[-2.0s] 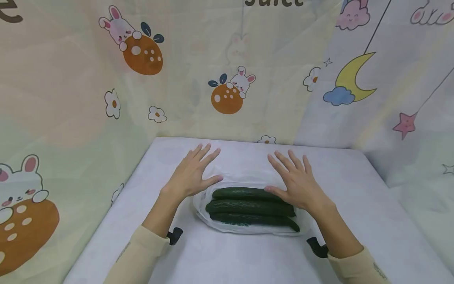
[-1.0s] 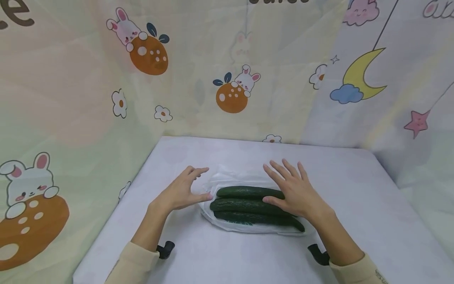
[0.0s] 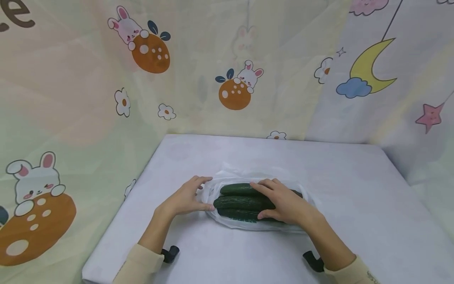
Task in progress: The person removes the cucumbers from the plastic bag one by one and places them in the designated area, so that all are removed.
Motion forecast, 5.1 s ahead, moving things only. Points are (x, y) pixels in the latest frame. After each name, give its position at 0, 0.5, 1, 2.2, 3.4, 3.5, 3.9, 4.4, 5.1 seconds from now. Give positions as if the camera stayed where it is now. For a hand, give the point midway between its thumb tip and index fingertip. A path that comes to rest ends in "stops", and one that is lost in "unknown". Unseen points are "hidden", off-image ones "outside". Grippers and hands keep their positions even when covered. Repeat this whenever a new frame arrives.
dark green cucumber: (254, 204) (254, 204) (255, 204) (280, 176) (331, 172) (334, 172) (346, 173) (368, 179) (388, 185)
left hand: (214, 194) (215, 196) (215, 200) (218, 196) (217, 204) (217, 203) (216, 206) stops
right hand: (256, 202) (255, 208) (257, 207) (293, 183) (339, 178) (342, 179) (353, 178) (370, 177) (394, 185)

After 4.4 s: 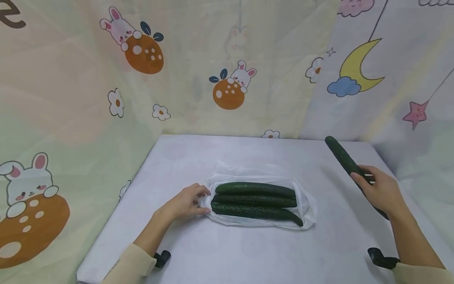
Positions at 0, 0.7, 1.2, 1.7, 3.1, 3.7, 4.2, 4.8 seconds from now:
dark green cucumber: (355, 174) (375, 179) (385, 183) (386, 185) (390, 187) stops
right hand: (360, 173) (382, 181) (396, 186) (397, 190) (380, 176) (351, 169) (332, 170) (318, 169)

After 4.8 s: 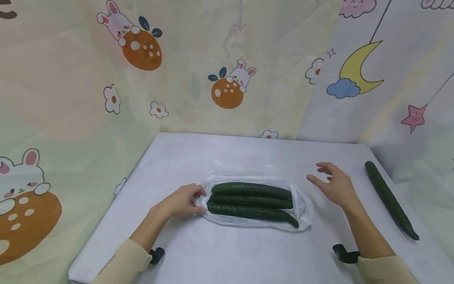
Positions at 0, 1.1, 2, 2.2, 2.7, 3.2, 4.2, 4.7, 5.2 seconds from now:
smooth curved green cucumber: (252, 189) (252, 189) (252, 189) (252, 189) (251, 188) (251, 188) (249, 185) (246, 174) (245, 164)
right hand: (316, 171) (278, 174) (262, 188) (261, 189) (260, 190) (260, 190) (260, 186) (260, 179) (259, 171)

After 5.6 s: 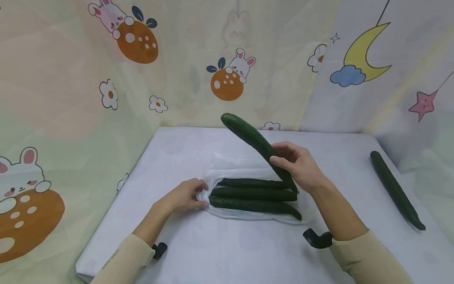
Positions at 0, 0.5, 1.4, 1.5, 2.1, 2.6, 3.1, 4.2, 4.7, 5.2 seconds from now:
smooth curved green cucumber: (264, 148) (294, 147) (335, 159) (339, 160) (361, 169) (367, 174) (373, 180) (371, 184) (377, 187) (377, 187)
right hand: (273, 155) (300, 154) (340, 161) (345, 162) (371, 170) (380, 175) (386, 179) (386, 185) (381, 174) (370, 166)

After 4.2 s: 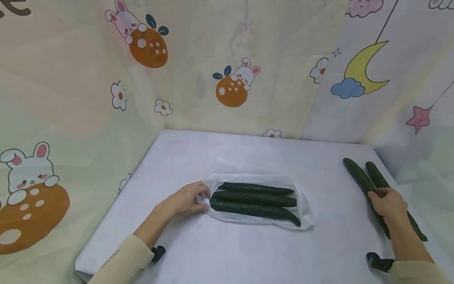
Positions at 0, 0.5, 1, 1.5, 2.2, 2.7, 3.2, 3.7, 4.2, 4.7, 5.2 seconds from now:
right hand: (383, 194) (378, 183) (368, 175) (355, 169) (339, 168) (326, 166) (304, 166) (283, 171) (268, 183) (258, 199) (252, 204)

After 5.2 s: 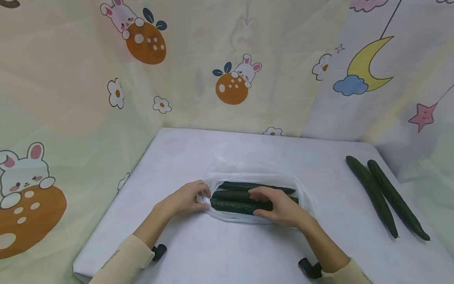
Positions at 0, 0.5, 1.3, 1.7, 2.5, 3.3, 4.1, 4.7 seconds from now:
bumpy green cucumber: (253, 208) (254, 208) (252, 212) (253, 212) (254, 209) (257, 193) (276, 164) (312, 162)
right hand: (253, 204) (251, 210) (246, 215) (247, 214) (257, 212) (260, 195) (278, 161) (313, 157)

